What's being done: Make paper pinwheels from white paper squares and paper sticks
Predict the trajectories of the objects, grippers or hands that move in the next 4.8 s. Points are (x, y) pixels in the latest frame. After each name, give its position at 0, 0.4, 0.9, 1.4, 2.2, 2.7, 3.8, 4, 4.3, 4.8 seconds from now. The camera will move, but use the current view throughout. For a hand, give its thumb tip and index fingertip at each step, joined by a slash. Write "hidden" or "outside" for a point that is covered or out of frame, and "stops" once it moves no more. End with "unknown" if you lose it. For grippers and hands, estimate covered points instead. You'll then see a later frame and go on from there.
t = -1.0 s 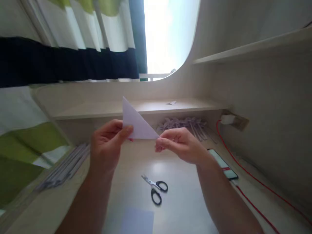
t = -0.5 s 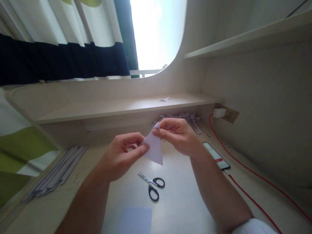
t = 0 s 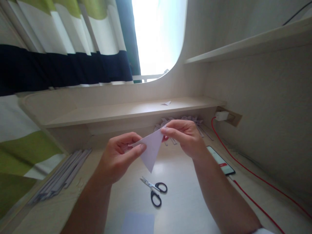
creased white paper square: (151, 148) (143, 143) (146, 119) (146, 120) (137, 145) (134, 145) (136, 152) (140, 148) (143, 149) (145, 149)
left hand: (147, 145)/(145, 150) (141, 139)/(139, 142) (139, 138)/(135, 131) (133, 136)/(137, 134) (130, 139)/(128, 133) (127, 131)/(121, 120) (137, 138)/(137, 140) (141, 141)/(144, 141) (143, 142)/(149, 142) (146, 144)/(151, 142)
right hand: (160, 130)/(160, 135) (162, 128)/(162, 134) (169, 117)/(166, 122) (161, 129)/(152, 129) (161, 163)/(145, 144) (154, 150)/(148, 150) (147, 158)/(143, 159) (148, 147)/(148, 147) (150, 147)/(150, 149) (150, 148)/(153, 150)

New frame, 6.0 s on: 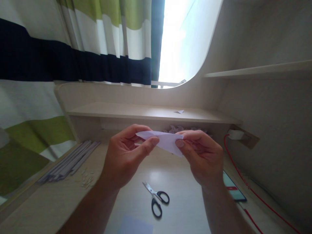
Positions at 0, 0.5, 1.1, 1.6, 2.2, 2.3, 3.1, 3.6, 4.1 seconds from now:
creased white paper square: (166, 141) (167, 143) (168, 145) (168, 144) (168, 143) (168, 143) (169, 144) (165, 165) (165, 194)
left hand: (160, 139)/(154, 134) (159, 138)/(155, 137) (161, 142)/(161, 139) (157, 139)/(160, 135) (159, 139)/(161, 136) (158, 139)/(161, 134) (159, 144)/(160, 142) (159, 172)/(159, 172) (166, 197)/(165, 202)
right hand: (177, 142)/(179, 140) (176, 142)/(178, 140) (175, 143)/(174, 143) (174, 143)/(173, 139) (173, 143)/(173, 139) (174, 143)/(174, 139) (175, 143)/(176, 140) (168, 174)/(171, 159) (168, 193)/(172, 189)

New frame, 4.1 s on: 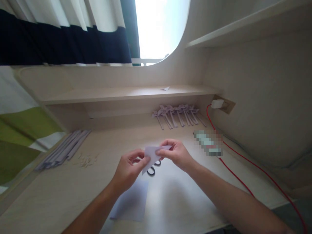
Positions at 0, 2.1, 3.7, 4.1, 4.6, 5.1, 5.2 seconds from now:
creased white paper square: (153, 155) (159, 167) (154, 160) (162, 169) (163, 175) (157, 163) (158, 163)
left hand: (152, 157)/(153, 160) (158, 167)/(156, 173) (154, 163)/(150, 172) (160, 168)/(153, 179) (161, 171)/(152, 182) (156, 163)/(151, 172) (157, 163)/(152, 171)
right hand: (155, 153)/(159, 152) (159, 165)/(159, 170) (158, 172)/(161, 172) (162, 162)/(162, 168) (165, 154)/(166, 159) (160, 165)/(162, 171) (160, 166)/(163, 172)

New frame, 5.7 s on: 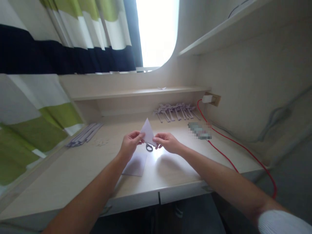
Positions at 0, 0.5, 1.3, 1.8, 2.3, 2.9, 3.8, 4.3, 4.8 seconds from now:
creased white paper square: (148, 133) (143, 132) (148, 118) (149, 115) (150, 112) (142, 107) (140, 108) (143, 109) (146, 107)
left hand: (146, 132)/(145, 137) (142, 121)/(144, 117) (149, 112)/(149, 117) (142, 113)/(142, 117) (136, 108)/(134, 112) (135, 103)/(137, 100) (137, 105)/(137, 100) (144, 105)/(141, 106) (144, 108)/(145, 109)
right hand: (152, 138)/(154, 142) (149, 130)/(150, 134) (149, 112)/(150, 115) (156, 109)/(156, 113) (157, 106)/(158, 109) (149, 106)/(149, 109) (148, 105)/(149, 110) (144, 112)/(146, 114) (148, 108)/(148, 106)

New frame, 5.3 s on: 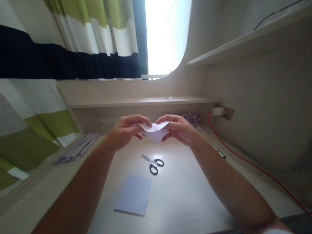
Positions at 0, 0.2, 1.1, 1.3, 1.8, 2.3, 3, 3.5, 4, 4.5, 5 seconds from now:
creased white paper square: (155, 132) (154, 132) (155, 135) (155, 136) (155, 137) (154, 137) (152, 138) (153, 159) (154, 162) stops
left hand: (148, 128)/(151, 126) (147, 128)/(152, 126) (148, 129)/(155, 129) (148, 129)/(155, 129) (153, 129)/(152, 128) (152, 131)/(151, 132) (150, 133)/(151, 134) (150, 154)/(150, 156) (149, 160)/(151, 157) (149, 159)/(152, 159) (145, 167)/(154, 156)
right hand: (161, 126)/(157, 124) (161, 128)/(155, 124) (155, 129)/(154, 133) (155, 129)/(155, 132) (155, 131)/(156, 133) (154, 132)/(155, 134) (153, 134)/(155, 135) (159, 157)/(159, 160) (158, 159)/(160, 163) (159, 156)/(161, 160) (160, 154)/(162, 159)

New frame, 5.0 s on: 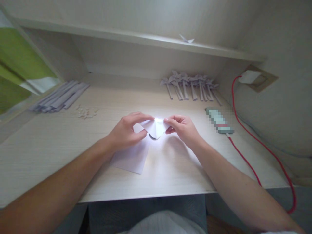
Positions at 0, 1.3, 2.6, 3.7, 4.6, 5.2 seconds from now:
creased white paper square: (156, 127) (152, 126) outside hidden hidden hidden
black-handled scissors: (153, 136) (153, 136) (158, 127) hidden hidden hidden
left hand: (144, 131)/(155, 121) (143, 126)/(150, 126) (115, 3)/(110, 52) unknown
right hand: (163, 120)/(164, 125) (163, 117)/(163, 127) (158, 131)/(164, 129) (188, 120)/(191, 108) (175, 118)/(186, 109) (175, 114)/(191, 107)

